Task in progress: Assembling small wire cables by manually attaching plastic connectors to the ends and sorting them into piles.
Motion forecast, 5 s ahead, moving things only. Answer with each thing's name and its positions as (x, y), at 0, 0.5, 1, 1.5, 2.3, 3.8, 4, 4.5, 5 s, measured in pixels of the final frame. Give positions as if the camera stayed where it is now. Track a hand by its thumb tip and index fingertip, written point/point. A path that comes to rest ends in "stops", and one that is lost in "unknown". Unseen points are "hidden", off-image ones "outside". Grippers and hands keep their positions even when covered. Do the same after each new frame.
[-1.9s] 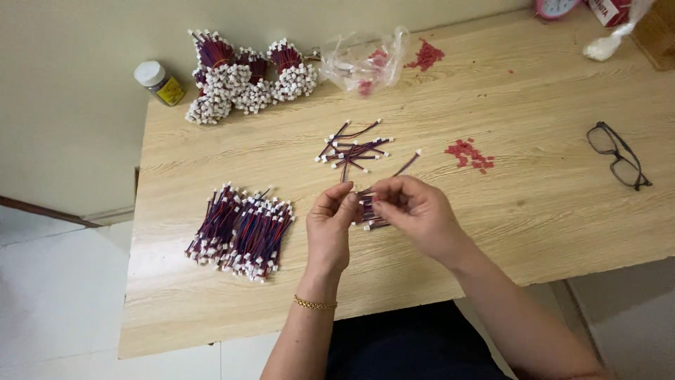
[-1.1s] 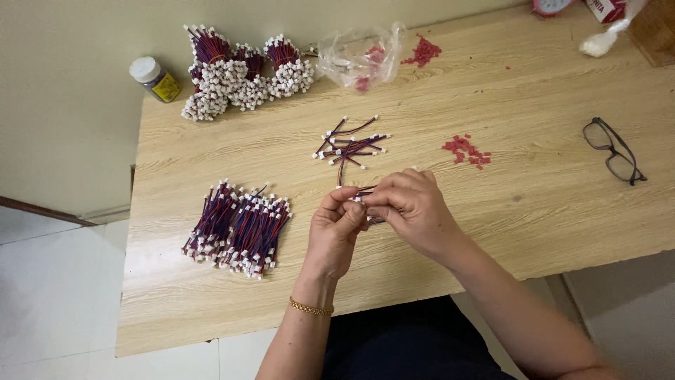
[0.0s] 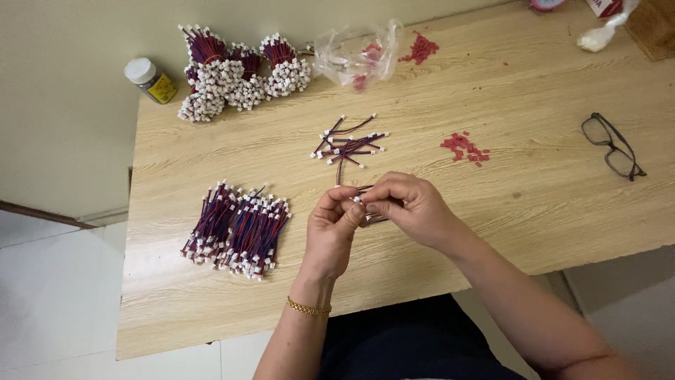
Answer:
red and blue cable with white connectors: (371, 196) (370, 199) (380, 214) (375, 182) hidden hidden hidden hidden hidden
red and blue cable with white connectors: (340, 166) (340, 166) (340, 166) (343, 166) (344, 167) (366, 188) (367, 189) (374, 194) (380, 195)
left hand: (362, 206)/(354, 191) (360, 210)/(354, 191) (366, 230)/(363, 208) (343, 185)/(331, 177) (339, 188)/(330, 186) (348, 197)/(342, 187) (348, 196)/(342, 186) (353, 196)/(347, 186) (358, 209)/(352, 194)
right hand: (364, 208)/(362, 203) (360, 215)/(360, 211) (360, 229)/(364, 228) (389, 188)/(384, 185) (485, 161)/(488, 163) (353, 199)/(350, 193) (355, 201)/(351, 192) (357, 198)/(357, 190) (360, 217)/(358, 212)

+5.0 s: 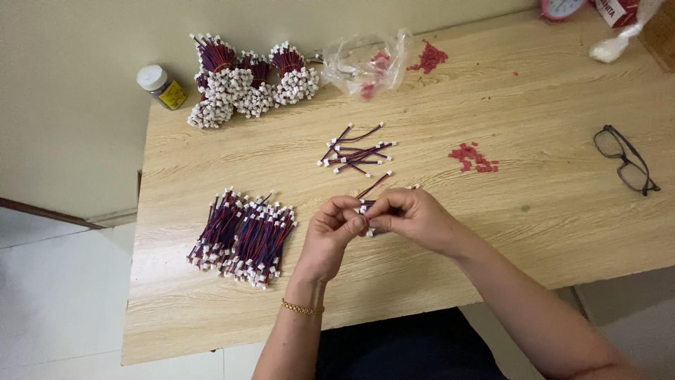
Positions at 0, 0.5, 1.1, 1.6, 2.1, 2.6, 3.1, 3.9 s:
red and blue cable with white connectors: (387, 207) (386, 190) hidden hidden hidden hidden hidden hidden
red and blue cable with white connectors: (335, 144) (335, 144) (332, 149) (324, 159) (338, 144) (393, 183) (385, 202) (382, 205)
left hand: (364, 219)/(358, 203) (335, 179)/(332, 168) (315, 170)/(314, 168) (312, 175)/(307, 173) (323, 182)/(322, 174) (360, 196)/(362, 188) (367, 206)/(360, 186) (361, 208)/(356, 189)
right hand: (366, 228)/(364, 223) (368, 197)/(364, 195) (506, 179)/(501, 169) (488, 184)/(498, 178) (480, 181)/(481, 183) (385, 216)/(384, 197) (377, 212)/(377, 205) (367, 217)/(360, 207)

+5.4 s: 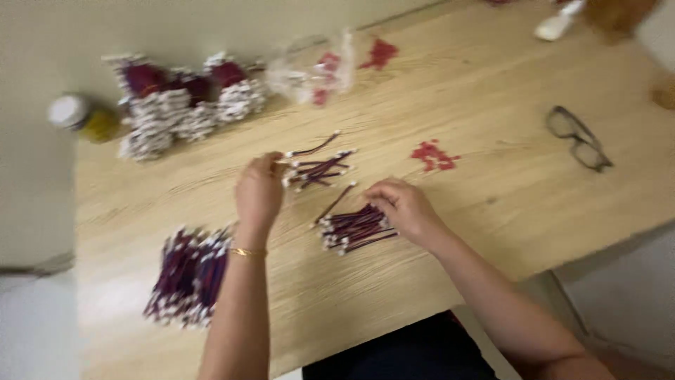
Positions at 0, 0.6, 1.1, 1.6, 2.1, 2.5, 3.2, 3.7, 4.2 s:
red and blue cable with white connectors: (314, 149) (309, 133) (329, 170) (362, 199) (370, 225) (369, 228) (362, 235) (357, 238) (358, 240)
left hand: (282, 166)/(282, 159) (290, 154)/(288, 149) (308, 209)/(308, 201) (330, 228)/(328, 220) (345, 241)/(342, 232) (352, 245)/(350, 236) (347, 243)/(347, 243) (333, 245)/(327, 228) (334, 246)/(326, 229)
right hand: (372, 202)/(365, 200) (464, 161)/(462, 157) (472, 152)/(470, 152) (375, 236)/(366, 220) (357, 230)/(346, 226) (363, 220)/(353, 221) (349, 255)/(343, 246) (340, 254)/(338, 248) (339, 257)/(331, 251)

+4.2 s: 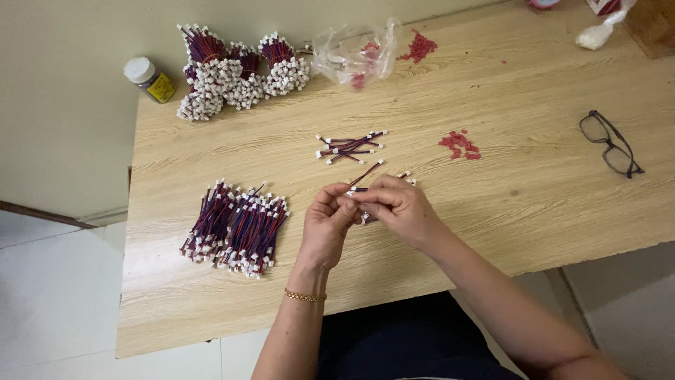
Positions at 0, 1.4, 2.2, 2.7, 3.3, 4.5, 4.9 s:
red and blue cable with white connectors: hidden (347, 139) (360, 176) (378, 182) (381, 183) (376, 191) (376, 193)
left hand: (354, 201)/(349, 187) (329, 142)/(328, 136) (339, 187)/(335, 177) (349, 193)/(347, 184) (356, 191)/(357, 182) (355, 199)/(348, 182) (352, 201)/(344, 181)
right hand: (359, 206)/(352, 199) (476, 165)/(482, 153) (477, 159)/(479, 154) (494, 152)/(497, 150) (394, 179)/(391, 175) (356, 203)/(354, 193) (357, 205)/(350, 198)

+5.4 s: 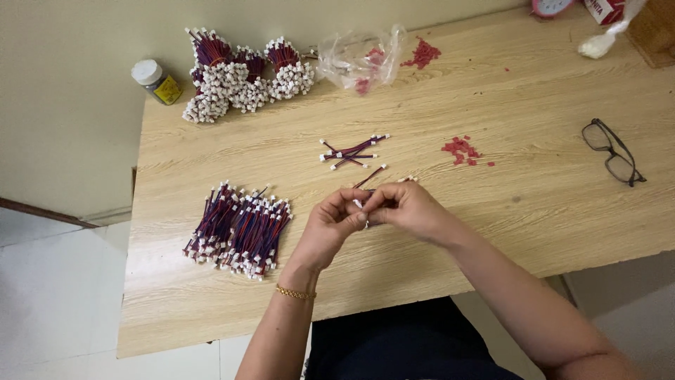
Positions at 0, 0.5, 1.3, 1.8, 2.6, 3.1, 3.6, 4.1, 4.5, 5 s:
red and blue cable with white connectors: hidden hidden (353, 144) (365, 162) (375, 195) (376, 197) (377, 195) (385, 196) (385, 209) (381, 186)
left hand: (369, 216)/(365, 194) (338, 168)/(337, 159) (332, 148)/(332, 145) (330, 173)/(331, 166) (348, 196)/(345, 188) (354, 198)/(348, 189) (360, 199)/(353, 185) (357, 199)/(352, 184) (361, 224)/(357, 202) (353, 188)/(354, 167)
right hand: (362, 218)/(361, 212) (443, 184)/(441, 172) (499, 157)/(499, 156) (389, 186)/(384, 175) (356, 199)/(354, 191) (356, 201)/(352, 195) (361, 200)/(355, 195) (361, 201)/(356, 196) (360, 224)/(361, 220) (364, 187)/(362, 186)

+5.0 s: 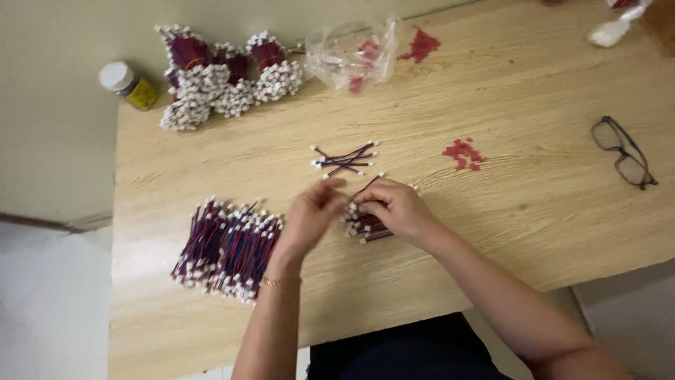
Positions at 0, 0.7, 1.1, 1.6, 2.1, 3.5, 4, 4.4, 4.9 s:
red and blue cable with white connectors: hidden (344, 165) (345, 172) (356, 206) (365, 202) (382, 206) (370, 219) (377, 215) (372, 218)
left hand: (348, 207)/(347, 184) (324, 172)/(324, 168) (314, 184)/(313, 179) (328, 218)/(327, 209) (339, 220)/(334, 208) (336, 219)/(335, 209) (340, 226)/(327, 207) (342, 224)/(335, 206) (334, 227)/(324, 207)
right hand: (359, 207)/(357, 205) (458, 177)/(466, 167) (457, 181)/(456, 175) (445, 181)/(448, 176) (460, 181)/(460, 173) (352, 229)/(348, 223) (346, 230)/(344, 226) (346, 229)/(343, 220) (340, 231)/(334, 223)

